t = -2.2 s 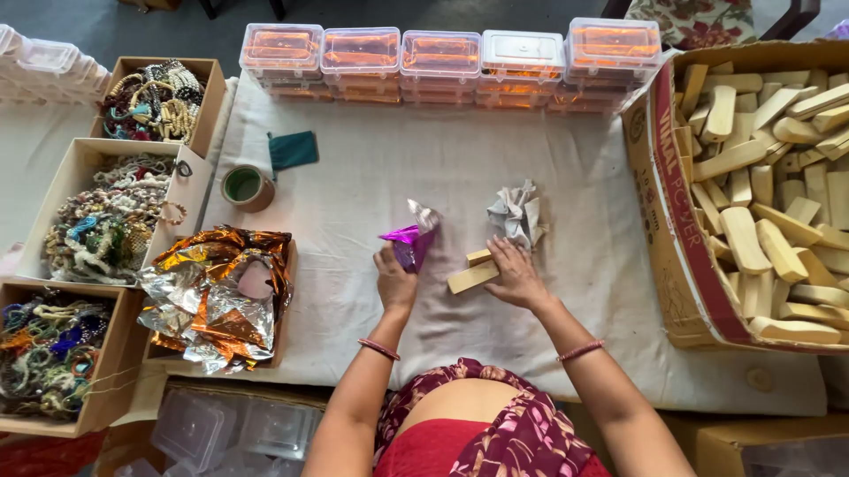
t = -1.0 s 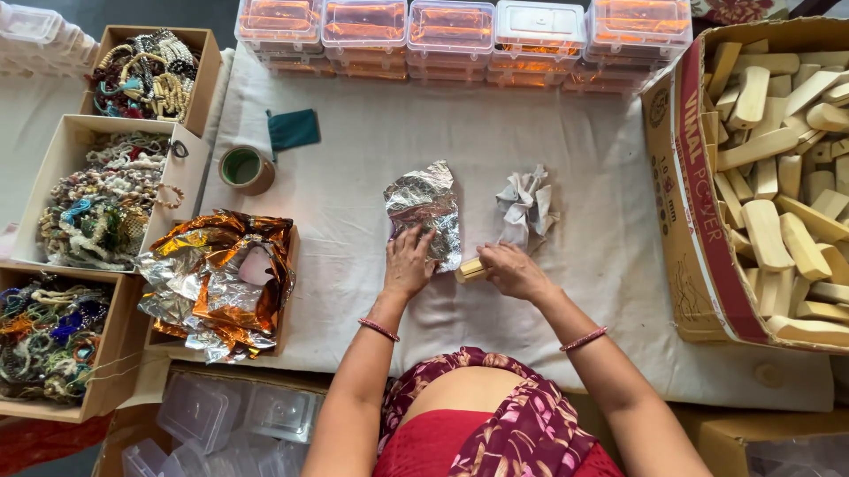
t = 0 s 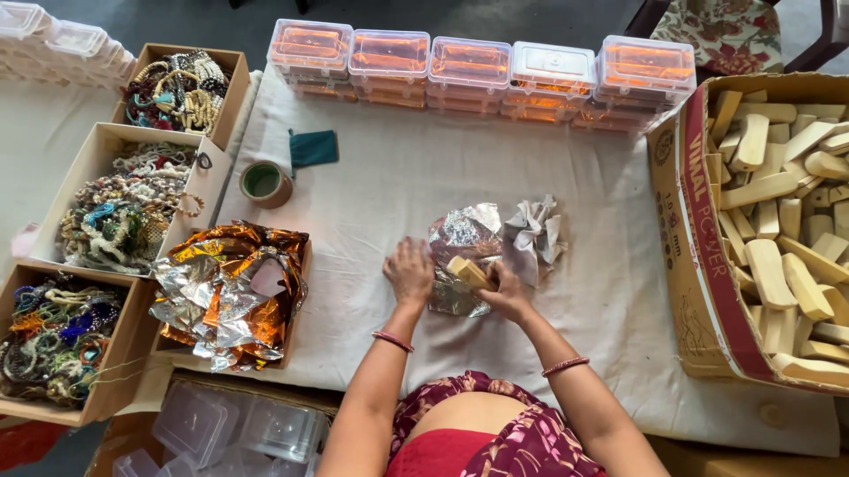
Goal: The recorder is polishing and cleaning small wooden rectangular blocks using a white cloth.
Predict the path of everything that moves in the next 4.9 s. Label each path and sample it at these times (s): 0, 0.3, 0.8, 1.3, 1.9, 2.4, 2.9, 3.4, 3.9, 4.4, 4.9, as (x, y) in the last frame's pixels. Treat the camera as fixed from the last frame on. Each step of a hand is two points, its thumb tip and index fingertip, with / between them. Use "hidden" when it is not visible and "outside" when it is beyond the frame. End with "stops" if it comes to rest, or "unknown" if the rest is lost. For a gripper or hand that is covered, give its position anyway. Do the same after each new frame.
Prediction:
purple and silver foil sheet: (464, 245) (469, 243) (455, 273) (467, 266) (453, 252) (470, 242) (496, 237) (495, 247) (477, 260) (497, 264) (497, 264)
pair of wooden blocks: (468, 273) (458, 281) hidden hidden (449, 305) (455, 272) (480, 270) (491, 274) (474, 282) (485, 287) (481, 290)
left hand: (429, 254)/(420, 237) (444, 235)/(437, 233) (449, 238)/(442, 216) (432, 272)/(459, 235) (438, 222)/(434, 221) (443, 232)/(432, 226) (458, 268)/(463, 243) (464, 286)/(461, 254) (469, 296)/(467, 257) (603, 441)/(628, 390) outside/(616, 447)
right hand: (475, 291)/(488, 276) (470, 296)/(459, 267) (470, 299)/(469, 291) (452, 285)/(445, 248) (455, 309)/(442, 291) (466, 282)/(459, 256) (490, 279)/(486, 254) (491, 290)/(499, 264) (481, 301)/(475, 269) (499, 306)/(492, 275) (493, 308)/(489, 278)

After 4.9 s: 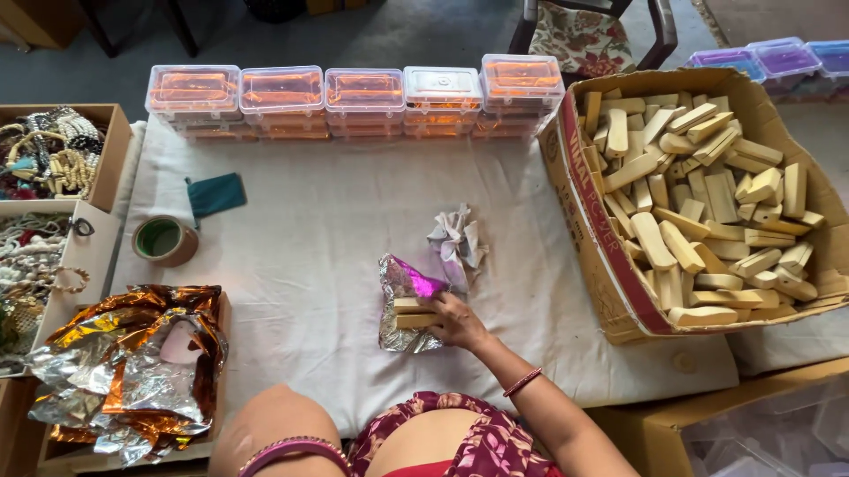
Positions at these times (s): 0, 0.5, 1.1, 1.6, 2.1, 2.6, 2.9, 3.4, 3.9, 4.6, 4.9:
purple and silver foil sheet: (411, 294) (411, 294) (408, 279) (416, 292) (418, 285) (406, 280) (411, 279) (405, 274) (406, 278) (411, 283) (412, 276)
left hand: outside/(500, 471) (469, 430)/(460, 393) (403, 328)/(400, 274) (408, 344)/(383, 281) (411, 344)/(383, 290) (417, 342)/(385, 296) (415, 340)/(385, 294) (412, 337)/(384, 295) (412, 335)/(384, 296) (384, 285)/(379, 286) (378, 284)/(376, 286)
right hand: (430, 328)/(419, 299) (428, 329)/(421, 305) (424, 317)/(417, 297) (423, 281)/(440, 251) (399, 290)/(398, 271) (381, 268)/(385, 257) (384, 261)/(388, 256) (377, 280)/(366, 275) (374, 281)/(376, 276) (391, 281)/(390, 279) (394, 285)/(391, 282)

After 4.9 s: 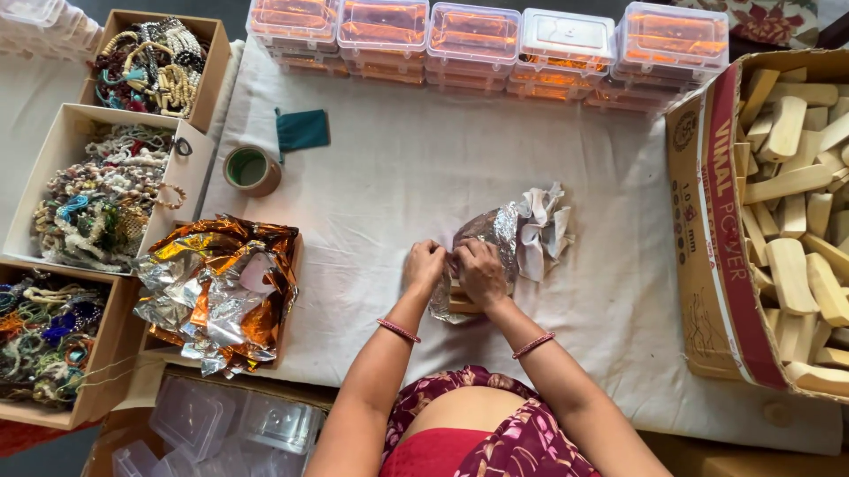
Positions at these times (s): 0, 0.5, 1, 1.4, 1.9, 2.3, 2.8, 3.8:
purple and silver foil sheet: (480, 252) (478, 251) (481, 251) (479, 256) (474, 256) (474, 256) (476, 256) (464, 266)
left hand: (442, 249)/(440, 250) (442, 249)/(438, 250) (446, 248)/(448, 256) (451, 253)/(447, 255) (449, 249)/(444, 252) (450, 248)/(446, 253) (448, 248)/(445, 252) (395, 248)/(394, 225)
right hand: (460, 257)/(457, 254) (453, 262)/(451, 249) (453, 261)/(453, 233) (457, 264)/(457, 253) (457, 268)/(459, 262) (458, 267)/(457, 262) (457, 270)/(457, 265) (465, 258)/(475, 227)

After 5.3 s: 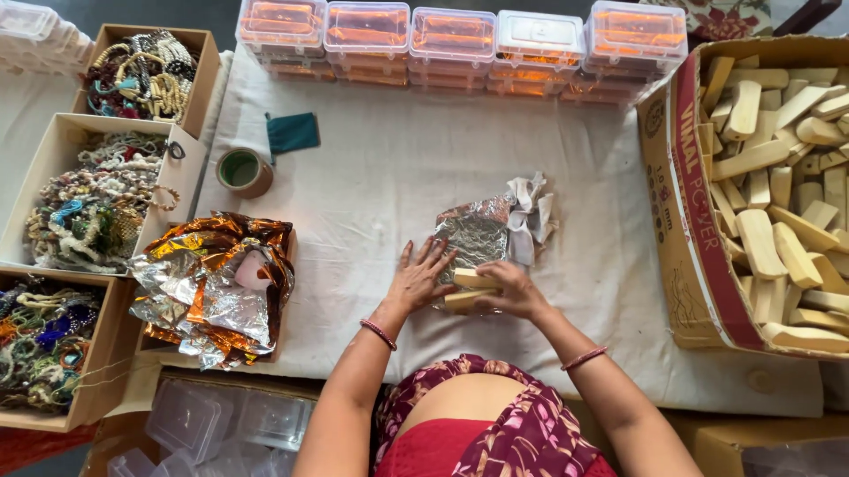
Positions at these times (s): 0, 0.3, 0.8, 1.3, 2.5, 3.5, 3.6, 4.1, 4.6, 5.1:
left hand: (456, 292)/(455, 251) (451, 301)/(445, 257) (450, 297)/(437, 253) (444, 304)/(448, 266) (436, 306)/(446, 275) (455, 298)/(458, 273) (455, 296)/(461, 272) (455, 290)/(460, 268) (459, 271)/(459, 264) (458, 269)/(456, 263)
right hand: (476, 300)/(475, 272) (477, 314)/(473, 282) (477, 312)/(473, 276) (480, 298)/(479, 272) (474, 304)/(465, 281) (471, 299)/(467, 279) (465, 304)/(467, 273) (482, 294)/(484, 285) (480, 269)/(482, 262) (468, 287)/(465, 268)

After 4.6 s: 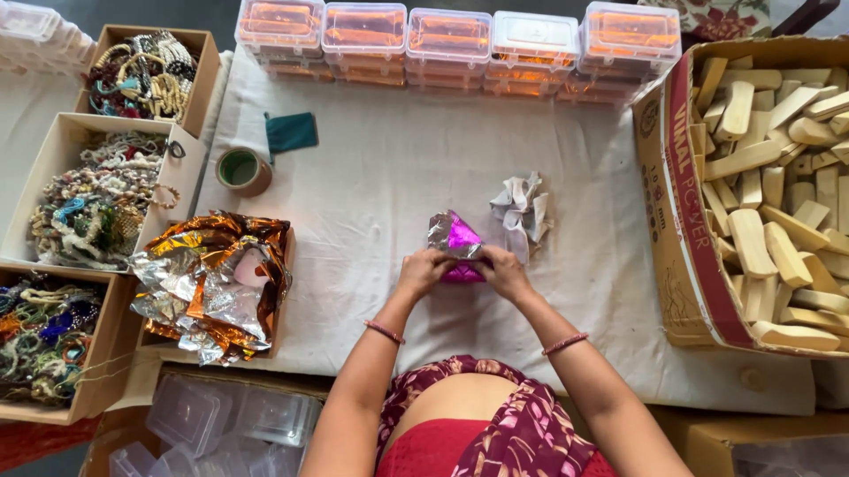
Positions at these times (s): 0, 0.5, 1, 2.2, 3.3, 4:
purple and silver foil sheet: (456, 245) (464, 237) (463, 234) stops
left hand: (453, 265)/(453, 258) (453, 263)/(451, 257) (447, 244)/(442, 238) (457, 265)/(456, 250) (450, 264)/(456, 245) (456, 263)/(454, 243)
right hand: (474, 263)/(476, 256) (463, 281)/(459, 262) (464, 270)/(463, 251) (467, 259)/(461, 252) (579, 281)/(578, 275) (478, 254)/(465, 240)

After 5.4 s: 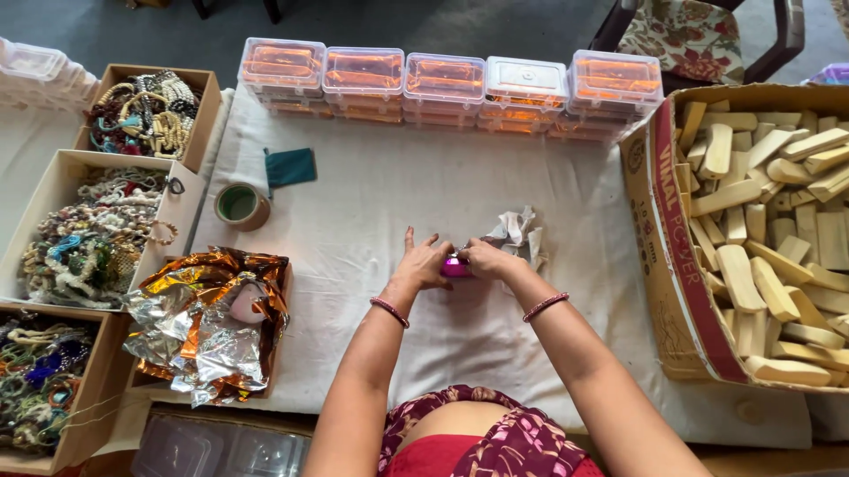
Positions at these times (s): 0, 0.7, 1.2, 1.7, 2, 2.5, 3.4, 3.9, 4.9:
purple and silver foil sheet: (458, 264) (461, 255) (460, 237) (458, 237) (459, 231) (455, 252) (440, 291) (437, 301) (516, 252)
clear plastic box: hidden hidden hidden hidden hidden hidden outside outside (404, 261)
left hand: (449, 293)/(450, 251) (443, 268)/(443, 250) (443, 240)/(450, 231) (440, 239)/(454, 224) (452, 247)/(453, 220) (443, 251)/(445, 240) outside outside (432, 281)/(416, 229)
right hand: (470, 267)/(459, 261) (470, 269)/(461, 251) (472, 239)/(459, 228) (464, 245)/(466, 235) (469, 235)/(468, 225) (468, 254)/(461, 243) (453, 297)/(446, 291) (451, 304)/(444, 298) (526, 259)/(523, 255)

